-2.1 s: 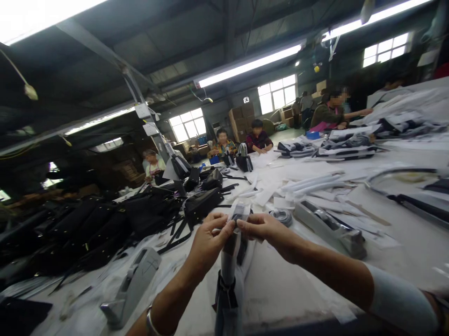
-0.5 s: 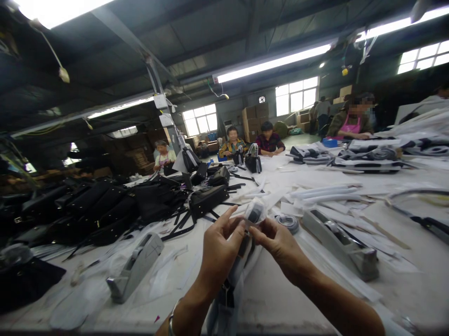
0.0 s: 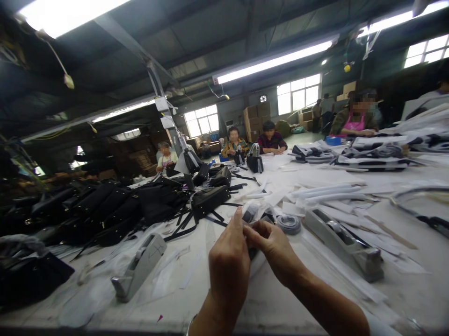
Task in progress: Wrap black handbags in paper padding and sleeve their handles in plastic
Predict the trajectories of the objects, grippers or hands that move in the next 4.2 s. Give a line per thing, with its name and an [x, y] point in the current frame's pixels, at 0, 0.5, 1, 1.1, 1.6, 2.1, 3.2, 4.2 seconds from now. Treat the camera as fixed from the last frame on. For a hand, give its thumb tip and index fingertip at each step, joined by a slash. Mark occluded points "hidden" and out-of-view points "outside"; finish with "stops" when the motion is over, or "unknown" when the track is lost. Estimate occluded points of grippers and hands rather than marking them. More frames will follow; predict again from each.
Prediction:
piece of clear tape: hidden hidden hidden hidden hidden [374, 267] [246, 230] hidden
left hand: [244, 231]/[240, 209] [249, 244]/[251, 213] [247, 226]/[246, 221] [247, 225]/[246, 221] [245, 224]/[241, 218] [244, 225]/[240, 220] [251, 236]/[247, 229] [244, 229]/[247, 227]
right hand: [243, 226]/[249, 238] [245, 230]/[243, 236] [246, 230]/[245, 231] [256, 227]/[257, 229] [349, 231]/[355, 243] [372, 254]/[378, 261] [247, 234]/[259, 251] [261, 236]/[267, 211]

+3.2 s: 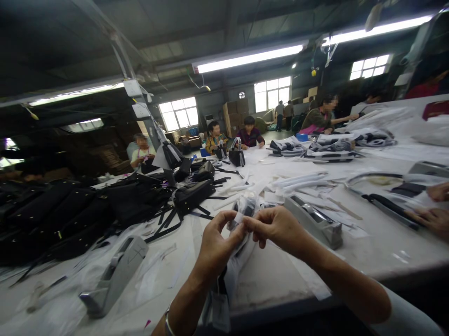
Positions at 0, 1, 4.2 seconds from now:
black handbag with wrapped handle: [228, 275] [235, 267] [260, 155]
left hand: [245, 224]/[240, 218] [239, 218]/[241, 216] [179, 203]/[180, 205]
right hand: [243, 222]/[254, 237] [256, 222]/[258, 199] unknown

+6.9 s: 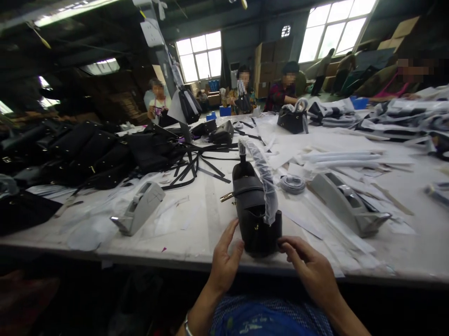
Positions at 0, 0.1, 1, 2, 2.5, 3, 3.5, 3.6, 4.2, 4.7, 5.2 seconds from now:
clear plastic sleeve: hidden hidden [179, 215] [179, 215] [179, 215] [179, 215] [235, 274] [243, 282] [245, 294] stops
left hand: [242, 242]/[238, 221] [255, 243]/[241, 213] [173, 206]/[171, 202] [173, 217]/[170, 214] [169, 228]/[166, 227] [174, 227]/[172, 228] [235, 262]/[230, 253] [245, 270]/[240, 263] [247, 298]/[243, 285] [252, 304]/[243, 294] [249, 303]/[242, 292]
right hand: [283, 243]/[279, 239] [277, 245]/[275, 237] [269, 252]/[267, 251] [269, 252]/[267, 251] [269, 252]/[267, 253] [269, 254]/[266, 250] [256, 285]/[253, 290] [250, 290]/[244, 284] [243, 305]/[242, 293] [278, 267]/[274, 252] [261, 262]/[260, 266]

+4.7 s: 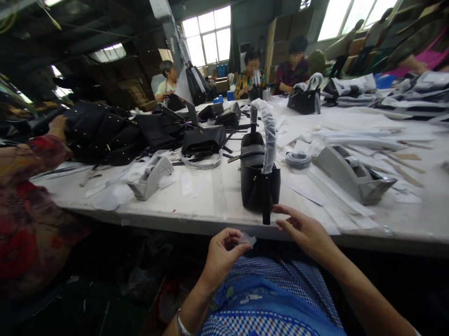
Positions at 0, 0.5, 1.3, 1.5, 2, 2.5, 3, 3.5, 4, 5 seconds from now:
clear plastic sleeve: [247, 241] [246, 242] [248, 242] [246, 244] [247, 246] [247, 251] [247, 251] [247, 250] [253, 225] [255, 233]
left hand: [251, 246]/[244, 240] [248, 247]/[243, 240] [251, 238]/[245, 230] [251, 239]/[247, 232] [252, 242]/[248, 230] [252, 241]/[247, 229] [255, 242]/[249, 228] [252, 237]/[247, 224] [259, 207]/[255, 204] [260, 213]/[252, 202]
right hand: [276, 220]/[274, 211] [260, 211]/[260, 217] [256, 212]/[258, 217] [255, 211]/[258, 219] [256, 210]/[256, 214] [258, 211]/[257, 215] [256, 211]/[255, 214] [256, 213]/[256, 217] [268, 197]/[264, 205] [264, 206]/[263, 209]

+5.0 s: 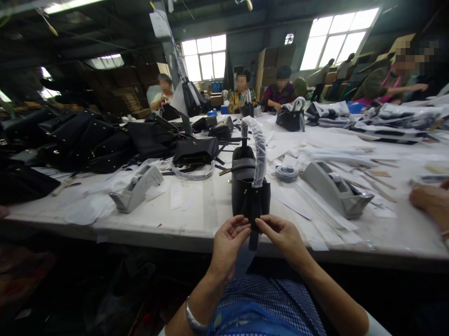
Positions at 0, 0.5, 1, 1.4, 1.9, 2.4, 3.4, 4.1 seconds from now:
black handbag with wrapped handle: [250, 187] [248, 178] [245, 178] [243, 181] [243, 182] [246, 181] [246, 186] [245, 186]
clear plastic sleeve: [246, 250] [249, 214] [247, 213] [245, 210] [244, 224] [244, 207] [240, 209] [242, 209]
left hand: [251, 228]/[243, 216] [246, 194]/[236, 187] [247, 204]/[247, 205] [244, 207]/[249, 203] [240, 219]/[241, 213] [251, 210]/[251, 211] [245, 218]/[240, 215] [249, 216]/[246, 213]
right hand: [255, 221]/[254, 224] [254, 207]/[251, 212] [248, 197]/[249, 207] [248, 197]/[247, 211] [247, 193]/[243, 208] [246, 197]/[242, 211] [380, 185]/[380, 190] [335, 207]/[331, 210]

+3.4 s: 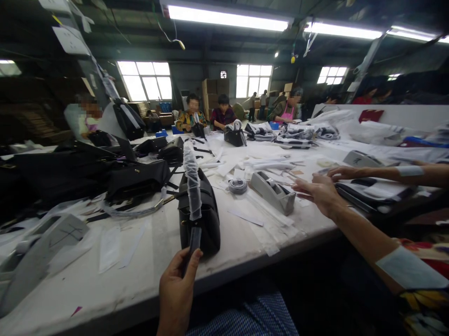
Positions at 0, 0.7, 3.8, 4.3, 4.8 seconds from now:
right hand: [296, 185]/[297, 189] [274, 212]/[273, 215] unknown

